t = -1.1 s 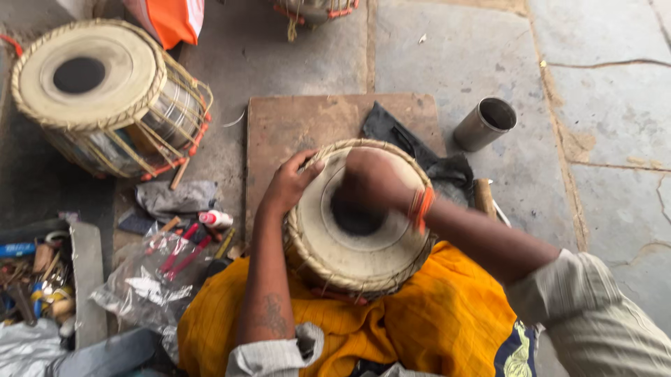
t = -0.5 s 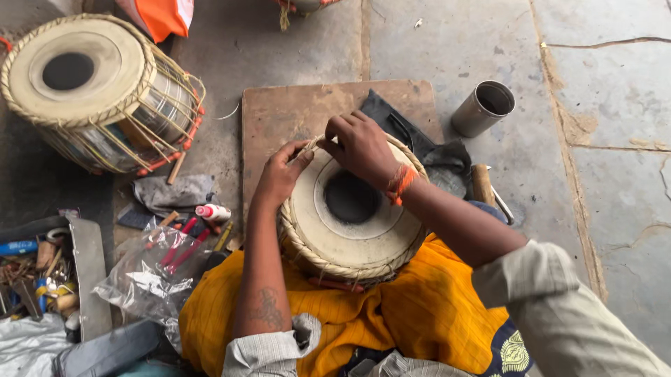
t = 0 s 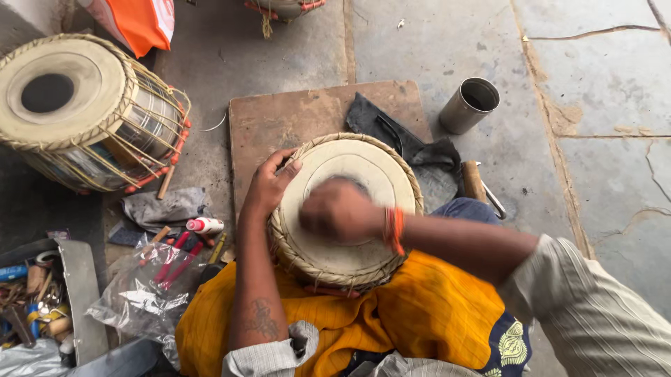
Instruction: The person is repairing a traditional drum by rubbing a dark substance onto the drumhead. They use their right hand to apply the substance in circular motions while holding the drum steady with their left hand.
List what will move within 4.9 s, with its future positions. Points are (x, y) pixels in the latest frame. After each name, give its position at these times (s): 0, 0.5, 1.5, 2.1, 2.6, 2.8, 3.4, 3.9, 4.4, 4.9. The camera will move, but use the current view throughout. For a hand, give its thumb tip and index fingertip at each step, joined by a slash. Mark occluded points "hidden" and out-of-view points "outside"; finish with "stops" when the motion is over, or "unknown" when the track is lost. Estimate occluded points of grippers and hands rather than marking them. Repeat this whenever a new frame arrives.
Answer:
right hand: (313, 217)/(316, 209) (315, 208)/(320, 199) (317, 223)/(315, 208) (309, 191)/(321, 182) (313, 222)/(323, 205) (311, 186)/(322, 178) (313, 191)/(324, 182) (312, 190)/(328, 182) (323, 206)/(324, 194) (337, 227)/(344, 218)

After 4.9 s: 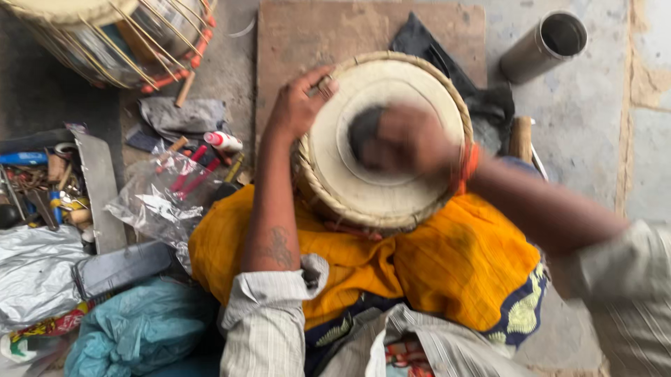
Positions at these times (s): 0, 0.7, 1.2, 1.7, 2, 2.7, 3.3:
right hand: (370, 159)/(379, 150) (346, 148)/(357, 139) (350, 97)/(361, 97) (352, 131)/(359, 119) (340, 125)/(348, 114) (330, 112)/(344, 106) (325, 145)/(325, 131)

